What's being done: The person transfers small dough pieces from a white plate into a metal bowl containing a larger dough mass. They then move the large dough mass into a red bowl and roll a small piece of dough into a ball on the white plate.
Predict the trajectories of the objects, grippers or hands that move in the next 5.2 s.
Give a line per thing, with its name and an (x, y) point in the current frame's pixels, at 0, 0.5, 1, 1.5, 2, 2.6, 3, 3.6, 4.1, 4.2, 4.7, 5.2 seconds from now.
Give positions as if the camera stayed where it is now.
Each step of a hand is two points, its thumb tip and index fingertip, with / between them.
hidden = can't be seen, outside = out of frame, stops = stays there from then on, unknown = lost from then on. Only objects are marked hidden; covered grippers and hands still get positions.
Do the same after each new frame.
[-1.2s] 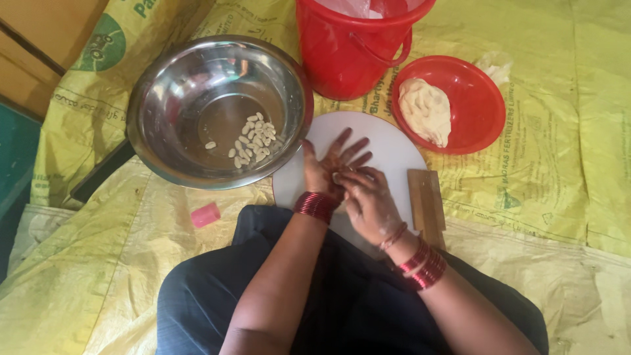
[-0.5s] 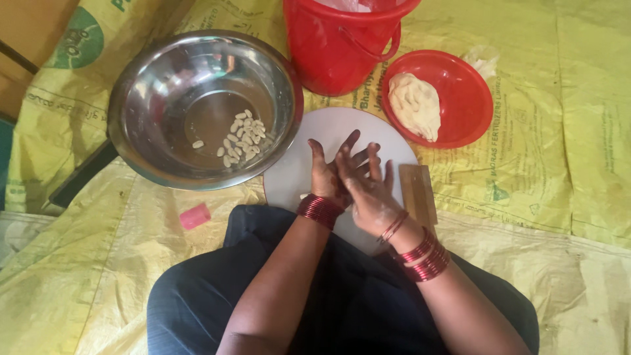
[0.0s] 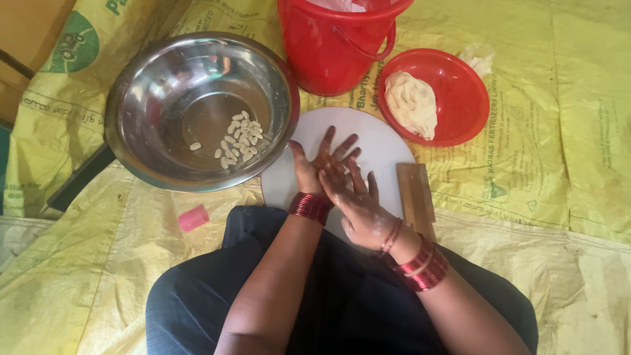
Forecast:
small dough ball: hidden hidden hidden (333, 172) (360, 168) stops
small dough ball: hidden hidden hidden hidden hidden hidden hidden hidden (363, 175) (357, 181) (348, 176) (338, 171)
strip of dough: (301, 197) (301, 197) (301, 197) (301, 197) (301, 197) (330, 203) (332, 201) (332, 205) (344, 202) stops
left hand: (286, 141)/(333, 126) (285, 140)/(332, 125) (281, 139)/(326, 125) (289, 139)/(333, 127) (318, 139)/(338, 140) (346, 202)/(343, 190) (349, 208)/(344, 191) (346, 205)/(347, 199) (360, 165)/(365, 163) (346, 148)/(369, 153) (286, 140)/(335, 123) (300, 139)/(348, 127)
right hand: (348, 214)/(326, 170) (351, 217)/(327, 172) (355, 215)/(332, 171) (357, 205)/(342, 161) (371, 171)/(369, 166) (354, 205)/(355, 202) (362, 205)/(352, 192) (352, 208)/(361, 196) (376, 171)/(366, 171) (368, 182)/(368, 181) (355, 209)/(338, 177) (363, 201)/(345, 157)

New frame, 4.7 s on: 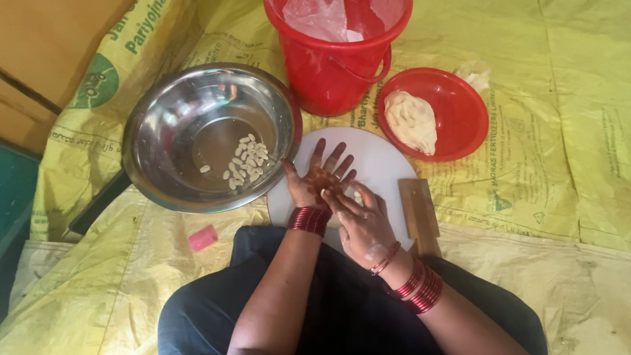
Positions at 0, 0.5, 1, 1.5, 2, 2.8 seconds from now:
small dough ball: (341, 190) (330, 186) (354, 179) (376, 173) (367, 193) hidden
left hand: (280, 159)/(326, 141) (293, 158)/(339, 143) (301, 160)/(349, 149) (298, 153)/(330, 150) (337, 172)/(340, 174) (338, 220)/(336, 209)
right hand: (347, 222)/(329, 192) (356, 214)/(336, 173) (351, 212)/(330, 175) (370, 180)/(372, 172) (375, 188)/(373, 185) (352, 215)/(346, 204)

